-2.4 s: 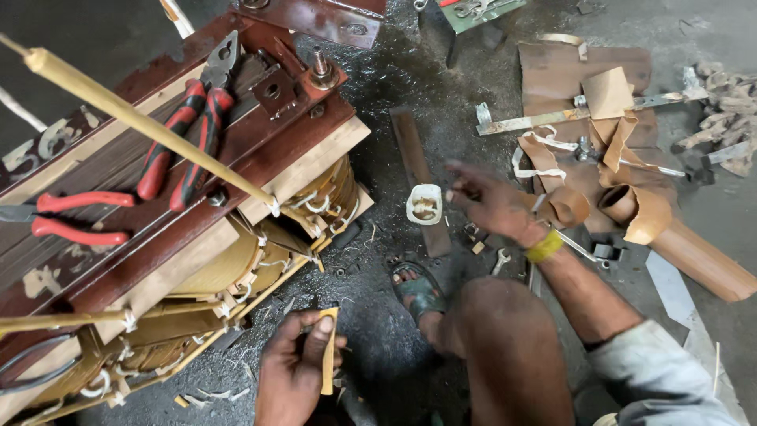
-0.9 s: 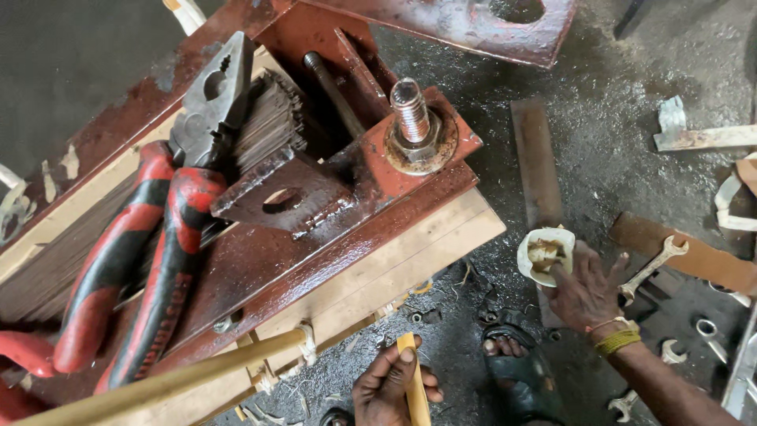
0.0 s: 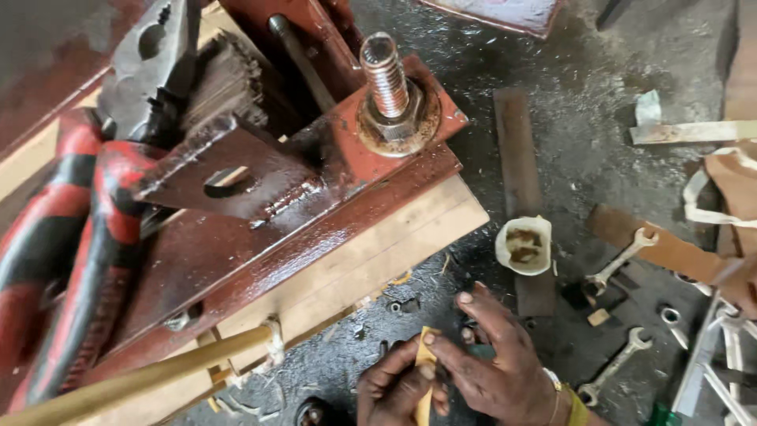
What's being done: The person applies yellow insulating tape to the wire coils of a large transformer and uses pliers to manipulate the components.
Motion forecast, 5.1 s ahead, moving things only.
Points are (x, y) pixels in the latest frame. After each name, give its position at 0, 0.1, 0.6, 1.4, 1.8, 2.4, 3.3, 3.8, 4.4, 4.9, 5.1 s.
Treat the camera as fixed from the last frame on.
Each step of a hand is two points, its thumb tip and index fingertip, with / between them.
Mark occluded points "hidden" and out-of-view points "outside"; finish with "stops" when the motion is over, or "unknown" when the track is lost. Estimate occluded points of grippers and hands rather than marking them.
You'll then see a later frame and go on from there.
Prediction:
yellow insulating tape strip: (425, 373) (427, 373) (435, 371) (397, 373) (386, 375) (362, 373) (376, 356) (373, 370) (368, 379) (355, 379) (349, 380)
left hand: (421, 369)/(430, 341) (423, 376)/(435, 344) (434, 375)/(445, 341) (396, 380)/(399, 350) (387, 380)/(390, 355) (363, 375)/(367, 347) (366, 326)/(366, 312) (350, 314)/(356, 307) (367, 327)/(373, 308) (348, 334)/(355, 320) (347, 332)/(350, 322)
right hand: (438, 353)/(426, 342) (434, 360)/(425, 350) (450, 342)/(440, 334) (452, 345)/(485, 295) (445, 351)/(460, 280) (346, 324)/(328, 317) (399, 322)/(421, 284) (372, 318)/(370, 291) (369, 320)/(362, 313) (369, 331)/(362, 323) (364, 331)/(354, 318)

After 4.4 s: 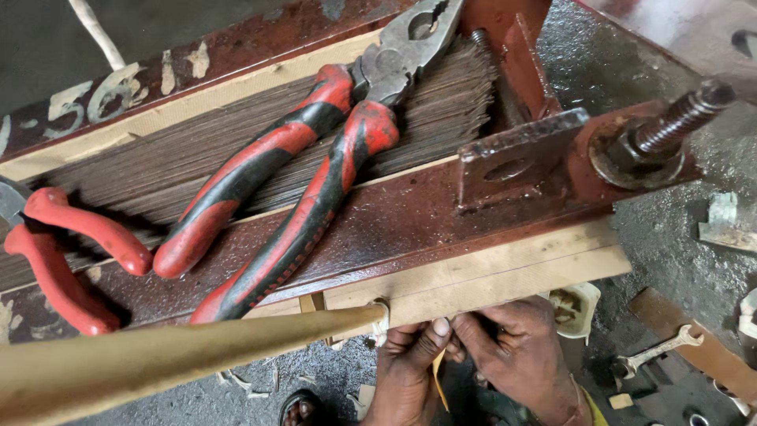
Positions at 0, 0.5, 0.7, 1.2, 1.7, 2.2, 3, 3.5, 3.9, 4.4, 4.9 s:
yellow insulating tape strip: (436, 369) (425, 366) (423, 364) (432, 356) (446, 357) (444, 357) (452, 332) (469, 308) (454, 307) (435, 306) (438, 304)
left hand: (442, 324)/(448, 310) (427, 324)/(430, 315) (427, 321)/(426, 315) (428, 310)/(428, 305) (435, 311)/(438, 306) (433, 307)/(438, 305) (435, 308)/(438, 294) (430, 301)/(435, 294) (434, 307)/(436, 295) (432, 309)/(433, 297) (433, 306)/(431, 299)
right hand: (457, 316)/(452, 308) (452, 326)/(449, 317) (454, 324)/(452, 308) (454, 348)/(444, 317) (459, 321)/(459, 297) (456, 326)/(449, 300) (456, 312)/(453, 280) (476, 327)/(458, 311) (451, 366)/(463, 346) (453, 356)/(458, 330) (460, 355)/(466, 337)

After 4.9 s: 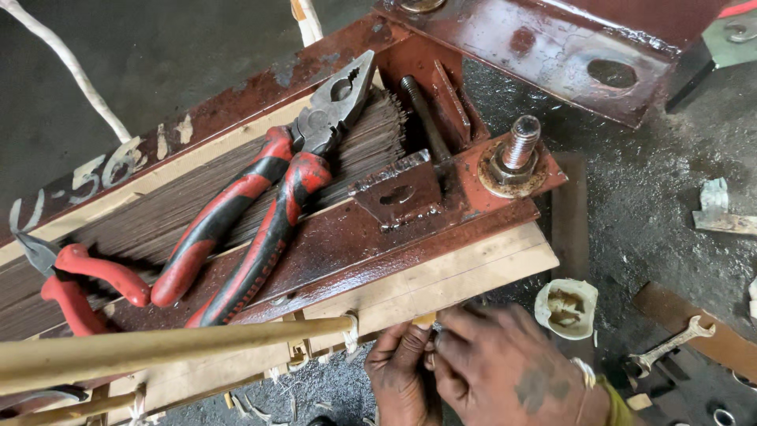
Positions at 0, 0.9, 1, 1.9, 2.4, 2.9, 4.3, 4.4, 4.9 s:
yellow insulating tape strip: (423, 321) (439, 334) (445, 361) (449, 356) hidden hidden (445, 320) (444, 314) (453, 340)
left hand: (421, 323)/(420, 316) (430, 336)/(437, 346) (432, 342)/(440, 366) (432, 330)/(426, 311) (425, 323)/(423, 313) (431, 325)/(429, 313) (428, 318)/(434, 319) (427, 317)/(434, 317) (437, 319)/(437, 311)
right hand: (444, 369)/(450, 351) (462, 331)/(453, 302) (460, 331)/(452, 306) (451, 337)/(444, 291) (464, 378)/(472, 340) (439, 400)/(461, 359) (454, 323)/(463, 293) (457, 323)/(471, 291) (456, 340)/(467, 300)

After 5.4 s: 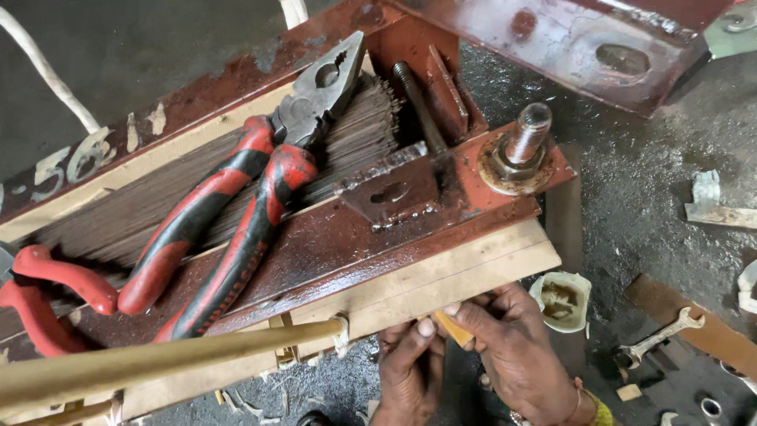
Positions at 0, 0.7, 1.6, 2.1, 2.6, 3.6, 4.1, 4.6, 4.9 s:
yellow insulating tape strip: (453, 329) hidden hidden (419, 303) (444, 310) hidden hidden hidden hidden
left hand: (424, 326)/(429, 306) (427, 324)/(416, 302) (413, 315)/(415, 304) (425, 307)/(424, 302) (430, 308)/(438, 313) (423, 318)/(419, 304) (421, 321)/(409, 303) (415, 322)/(408, 307) (429, 320)/(410, 300)
right hand: (459, 306)/(455, 287) (449, 385)/(458, 362) (443, 368)/(443, 345) (459, 359)/(458, 323) (457, 316)/(465, 287) (448, 379)/(450, 351) (451, 376)/(452, 353) (450, 383)/(458, 355) (459, 386)/(476, 362)

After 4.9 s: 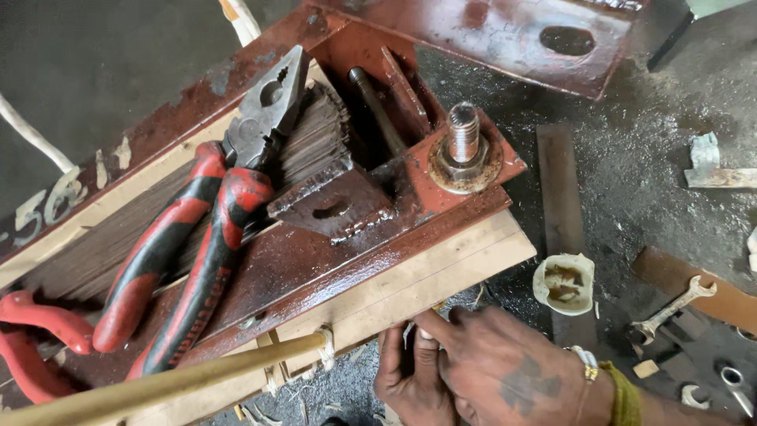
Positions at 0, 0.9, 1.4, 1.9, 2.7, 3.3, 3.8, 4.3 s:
yellow insulating tape strip: hidden (442, 312) (456, 317) (448, 312) (453, 315) (421, 321) (420, 326) (433, 320)
left hand: (426, 328)/(406, 309) (429, 313)/(427, 309) (435, 313)/(429, 302) (432, 308)/(430, 301) (435, 311)/(430, 300) (408, 320)/(407, 313) (404, 320)/(405, 310) (402, 319)/(408, 303)
right hand: (462, 395)/(478, 368) (454, 319)/(462, 296) (532, 331)/(541, 303) (518, 317)/(511, 287) (566, 318)/(573, 300) (543, 332)/(553, 309) (539, 333)/(551, 306) (464, 344)/(451, 328)

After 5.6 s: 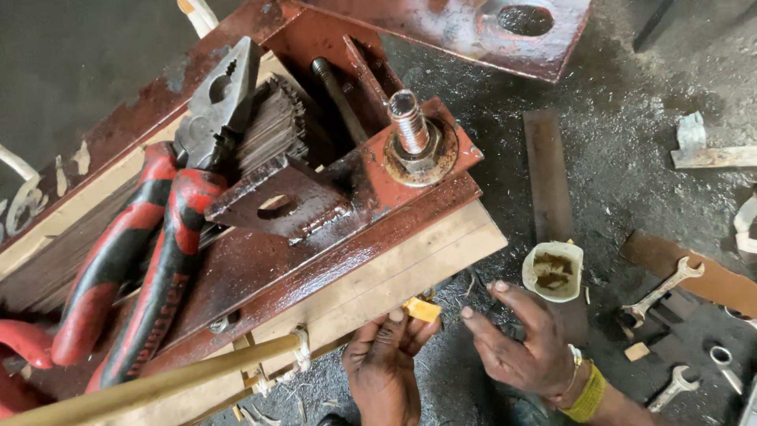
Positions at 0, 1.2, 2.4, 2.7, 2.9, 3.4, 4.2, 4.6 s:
yellow insulating tape strip: (422, 310) (405, 324) hidden hidden (389, 322) (394, 314) (399, 317) (395, 324)
left hand: (392, 318)/(399, 305) (412, 336)/(403, 309) (400, 326)/(385, 313) (407, 323)/(391, 310) (410, 330)/(388, 311) (408, 313)/(400, 299) (413, 319)/(404, 299) (405, 324)/(402, 308)
right hand: (473, 326)/(457, 318) (422, 324)/(398, 302) (434, 386)/(441, 350) (437, 387)/(426, 340) (451, 382)/(444, 352) (448, 314)/(412, 297) (425, 314)/(408, 295) (411, 328)/(405, 304)

